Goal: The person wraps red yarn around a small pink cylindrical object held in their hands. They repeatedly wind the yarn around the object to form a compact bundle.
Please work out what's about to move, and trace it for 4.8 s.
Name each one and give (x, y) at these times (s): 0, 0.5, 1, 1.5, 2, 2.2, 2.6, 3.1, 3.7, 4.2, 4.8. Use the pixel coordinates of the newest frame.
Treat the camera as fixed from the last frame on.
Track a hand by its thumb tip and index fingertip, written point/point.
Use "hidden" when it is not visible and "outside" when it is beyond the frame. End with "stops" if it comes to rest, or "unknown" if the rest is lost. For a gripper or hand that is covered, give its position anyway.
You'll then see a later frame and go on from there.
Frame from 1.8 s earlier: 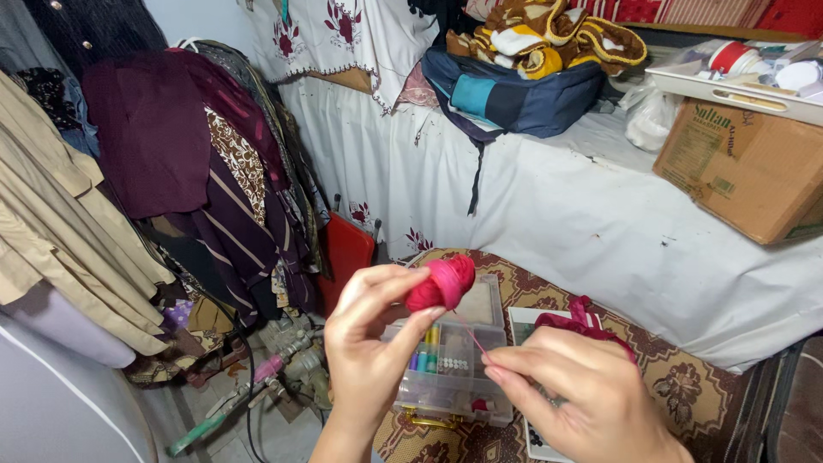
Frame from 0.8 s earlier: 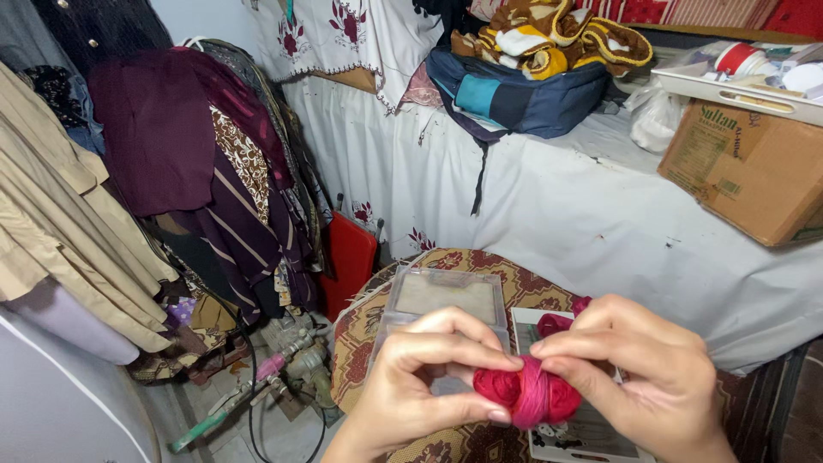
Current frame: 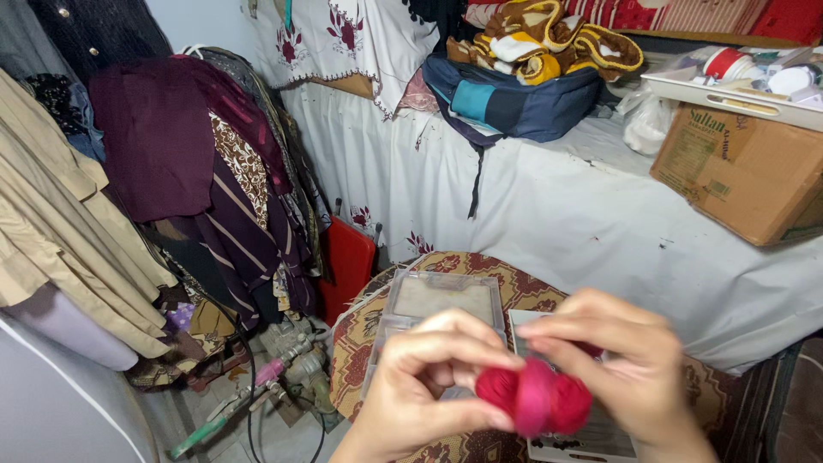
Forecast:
red and pink yarn bundle: (534, 397) (498, 356) (472, 302) (488, 311) (524, 370) (488, 309) (491, 341) (493, 347) (467, 290) (516, 347) (469, 287)
left hand: (506, 420)/(513, 362) (488, 382)/(487, 332) (470, 330)/(457, 285) (475, 341)/(464, 293) (501, 395)/(503, 341) (476, 338)/(466, 292) (479, 368)/(482, 320) (467, 355)/(473, 323) (461, 309)/(451, 280) (498, 366)/(497, 329) (460, 309)/(450, 276)
right hand: (541, 350)/(531, 324) (532, 346)/(532, 328) (516, 361)/(515, 344) (503, 359)/(499, 342) (526, 324)/(515, 311) (505, 346)/(499, 326) (533, 350)/(528, 323) (512, 321)/(496, 313) (487, 331)/(487, 322) (538, 319)/(534, 303) (485, 342)/(481, 327)

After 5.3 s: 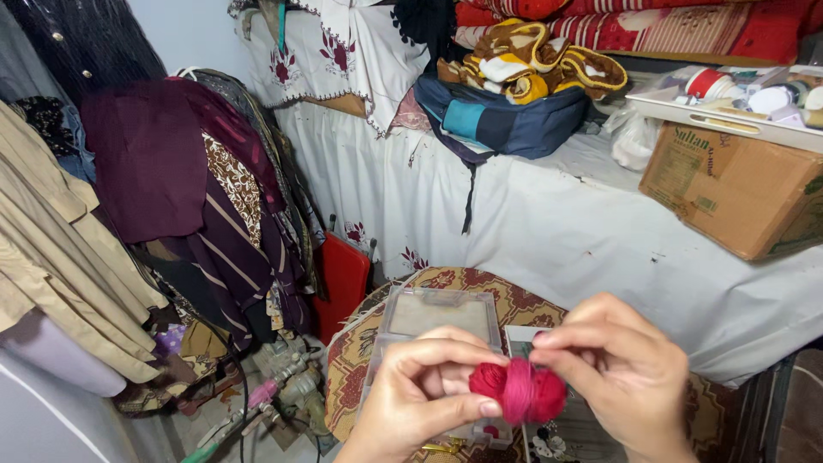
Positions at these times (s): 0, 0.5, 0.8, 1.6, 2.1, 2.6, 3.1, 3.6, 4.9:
red and pink yarn bundle: (518, 391) (466, 320) (512, 386) (515, 398) (483, 343) (473, 327) (515, 400) (491, 341) (463, 325)
left hand: (491, 408)/(497, 363) (462, 346)/(450, 308) (488, 407)/(491, 361) (493, 419)/(494, 370) (476, 370)/(471, 332) (464, 358)/(451, 315) (491, 420)/(493, 368) (481, 364)/(478, 327) (455, 355)/(444, 315)
right hand: (538, 350)/(542, 334) (501, 370)/(504, 353) (533, 344)/(524, 326) (525, 352)/(515, 335) (526, 367)/(522, 350) (488, 391)/(482, 369) (536, 351)/(524, 333) (538, 360)/(535, 344) (488, 391)/(489, 373)

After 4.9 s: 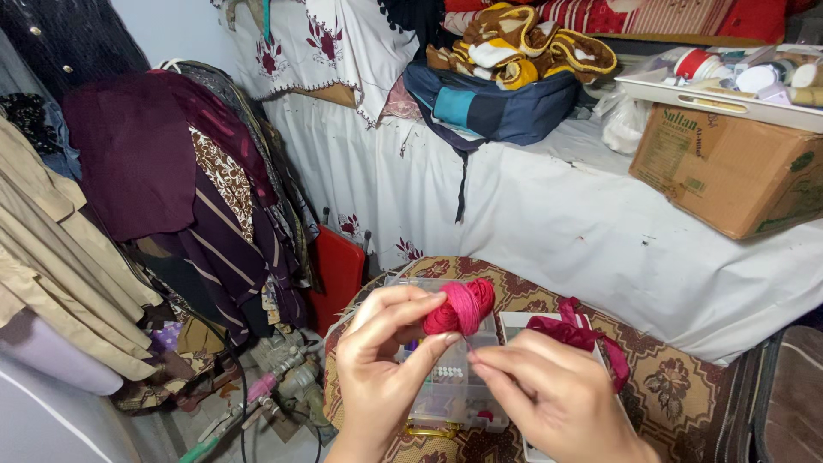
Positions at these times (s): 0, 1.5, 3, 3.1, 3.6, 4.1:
red and pink yarn bundle: (459, 307) (480, 339) (505, 354) (516, 373) (491, 343) (456, 299)
left hand: (452, 337)/(440, 298) (468, 365)/(467, 322) (486, 382)/(486, 337) (491, 393)/(495, 347) (482, 369)/(479, 329) (451, 327)/(438, 290)
right hand: (485, 372)/(485, 354) (523, 356)/(519, 337) (539, 336)/(537, 317) (531, 331)/(522, 314) (532, 350)/(531, 334) (489, 374)/(488, 354)

